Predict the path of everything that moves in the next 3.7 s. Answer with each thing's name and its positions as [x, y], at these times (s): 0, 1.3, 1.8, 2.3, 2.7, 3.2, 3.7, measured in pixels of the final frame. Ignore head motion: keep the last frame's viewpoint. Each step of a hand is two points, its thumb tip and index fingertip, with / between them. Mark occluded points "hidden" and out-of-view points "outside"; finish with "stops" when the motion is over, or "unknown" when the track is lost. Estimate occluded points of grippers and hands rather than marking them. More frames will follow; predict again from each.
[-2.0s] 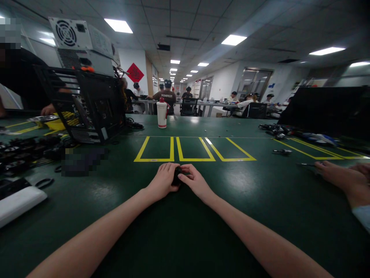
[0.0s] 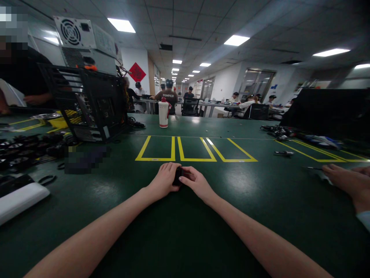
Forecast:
black computer mouse: [177, 176] [178, 176] [178, 176] [178, 175] [177, 176] [175, 174] [172, 170]
left hand: [179, 186]/[182, 167] [179, 186]/[182, 167] [179, 186]/[182, 167] [178, 186]/[181, 167] [179, 186]/[181, 166] [179, 183]/[179, 166] [177, 177]/[177, 161]

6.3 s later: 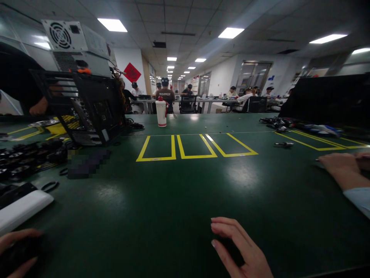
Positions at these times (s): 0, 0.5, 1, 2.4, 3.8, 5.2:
right hand: [218, 243]/[212, 229] [215, 247]/[208, 233] [212, 256]/[199, 239] [185, 167]/[184, 162] [184, 170]/[183, 162] [184, 171]/[182, 162]

